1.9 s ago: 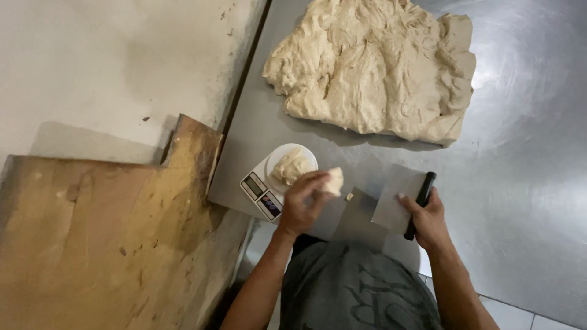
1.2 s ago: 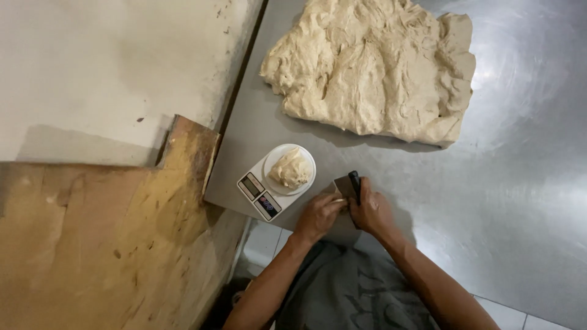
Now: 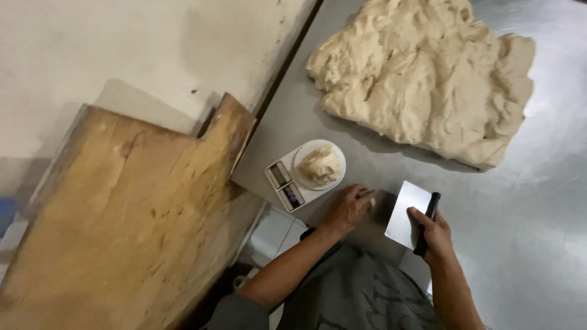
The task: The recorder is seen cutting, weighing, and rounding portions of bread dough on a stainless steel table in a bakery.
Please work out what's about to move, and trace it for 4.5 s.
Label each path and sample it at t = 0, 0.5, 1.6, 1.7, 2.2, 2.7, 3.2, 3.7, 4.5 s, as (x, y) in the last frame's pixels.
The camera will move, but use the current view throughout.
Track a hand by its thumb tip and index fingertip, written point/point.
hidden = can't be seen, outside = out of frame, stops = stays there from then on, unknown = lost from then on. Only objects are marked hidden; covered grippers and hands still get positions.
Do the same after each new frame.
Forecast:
metal dough scraper with black handle: (412, 216) (384, 211) (369, 206) (382, 209) (414, 207) (436, 209) stops
round dough portion: (319, 164) (319, 164) (319, 164) (319, 164) (318, 147) (377, 180) (405, 184) (411, 181) (401, 164)
left hand: (364, 206)/(374, 193) (362, 203)/(365, 192) (344, 190)/(351, 185) (328, 171)/(331, 160) (324, 144)/(313, 136) (354, 161)/(375, 168) (385, 171)/(395, 167) (385, 163)/(399, 169) (387, 135)/(392, 142)
right hand: (412, 209)/(415, 202) (379, 205)/(394, 197) (367, 205)/(381, 193) (372, 206)/(390, 199) (409, 209)/(443, 200) (390, 173)/(393, 158) (410, 176)/(417, 178) (429, 186)/(439, 167) (439, 192)/(453, 171)

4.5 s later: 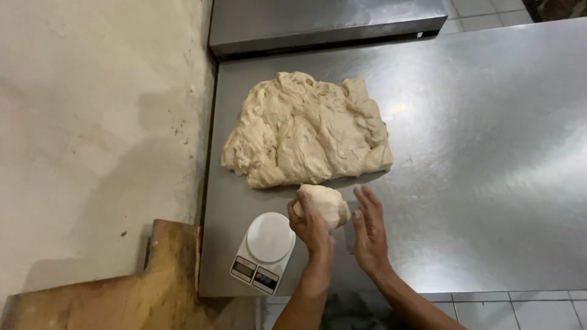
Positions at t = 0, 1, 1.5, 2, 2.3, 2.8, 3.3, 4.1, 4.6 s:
round dough portion: (323, 206) (396, 237) (431, 229) (415, 249) (428, 259) (566, 248) outside outside hidden
left hand: (298, 193)/(307, 194) (396, 224)/(392, 232) (454, 245)/(414, 197) (447, 250)/(430, 214) (456, 257)/(448, 230) outside outside (459, 226)/(444, 219) (461, 250)/(445, 245)
right hand: (352, 212)/(354, 191) (413, 221)/(407, 230) (488, 222)/(499, 195) (437, 237)/(425, 218) (479, 246)/(447, 215) outside outside outside (463, 210)/(452, 202)

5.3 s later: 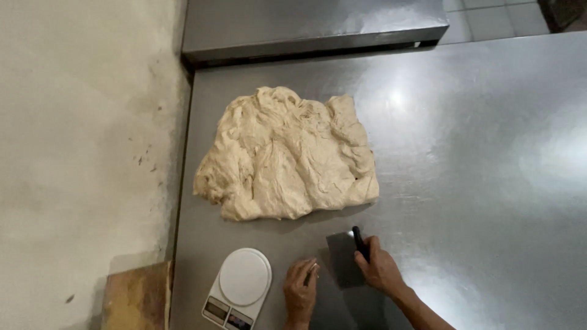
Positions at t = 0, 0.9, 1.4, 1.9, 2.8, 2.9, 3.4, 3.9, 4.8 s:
metal dough scraper with black handle: (348, 256) (321, 100) (326, 100) (343, 127) (353, 143) (344, 147) (366, 134) (353, 169) (364, 70)
small dough scrap: (309, 272) (309, 272) (309, 272) (309, 272) (309, 272) (309, 272) (309, 272) (324, 256) hidden
long strip of dough: hidden hidden hidden (347, 130) (347, 130) (347, 130) (347, 130) (347, 130) (367, 117)
left hand: (313, 268)/(310, 261) (312, 126)/(310, 104) (307, 130)/(304, 112) (320, 143)/(313, 128) (324, 160)/(317, 143) (328, 164)/(322, 147) (317, 175)/(311, 154) (332, 271)/(335, 259) (397, 186)/(365, 154)
right hand: (357, 254)/(367, 244) (321, 111)/(331, 98) (330, 103)/(336, 98) (346, 130)/(356, 116) (354, 138)/(368, 128) (343, 153)/(353, 142) (368, 137)/(380, 124) (358, 178)/(363, 171) (365, 71)/(362, 55)

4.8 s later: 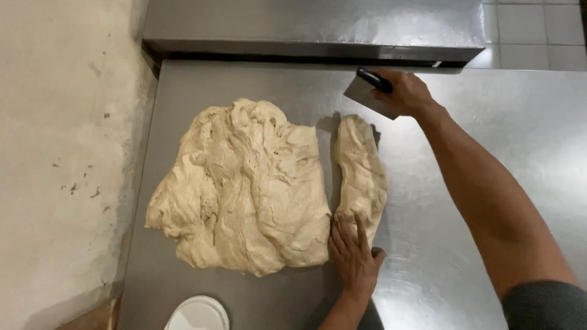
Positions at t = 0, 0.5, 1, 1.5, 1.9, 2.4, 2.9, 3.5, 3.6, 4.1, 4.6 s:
metal dough scraper with black handle: (372, 93) (386, 143) (472, 295) outside outside outside outside outside outside outside outside
white digital kitchen scale: (198, 316) (198, 316) (198, 316) (198, 316) (206, 324) (215, 307) stops
long strip of dough: (361, 179) (372, 193) outside outside outside outside outside outside outside outside outside
left hand: (385, 252)/(353, 210) (369, 239)/(348, 202) outside outside/(306, 325) outside outside outside/(294, 329) outside outside/(293, 327) outside/(298, 329) outside/(293, 329)
right hand: (373, 96)/(373, 72) (374, 149)/(367, 143) (469, 292)/(460, 282) outside/(439, 319) outside outside outside outside outside outside outside

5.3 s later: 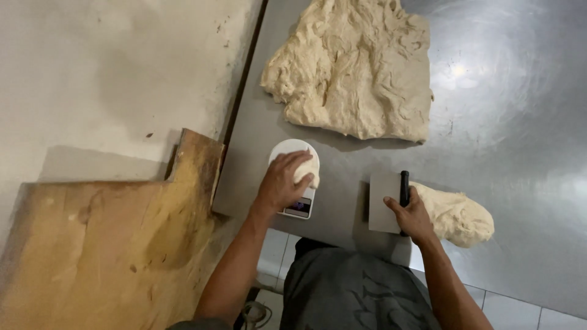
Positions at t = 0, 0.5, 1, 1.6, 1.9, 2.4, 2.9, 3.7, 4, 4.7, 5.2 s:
metal dough scraper with black handle: (389, 203) (415, 199) (400, 212) (384, 200) (400, 199) (400, 208) (382, 196) (406, 208) (398, 202) (364, 220) (364, 220)
round dough portion: (304, 171) (288, 158) (288, 158) (288, 158) (288, 158) (288, 158) (288, 158) (288, 158) (288, 158) (287, 149) (366, 167)
left hand: (312, 175)/(310, 155) (392, 225)/(381, 202) (378, 218)/(376, 210) (295, 163)/(288, 152) (375, 205)/(373, 192) (379, 205)/(376, 197) (340, 181)/(339, 171) (381, 199)/(376, 194) (369, 202)/(368, 189) (270, 134)/(276, 138) (329, 160)/(346, 152)
right hand: (387, 197)/(397, 193) (415, 195)/(411, 189) (397, 216)/(412, 201) (381, 204)/(396, 190) (394, 198)/(402, 189) (394, 212)/(413, 202) (380, 201)/(396, 188) (396, 208)/(415, 203) (389, 206)/(409, 199) (336, 193)/(341, 168) (388, 146)/(386, 162)

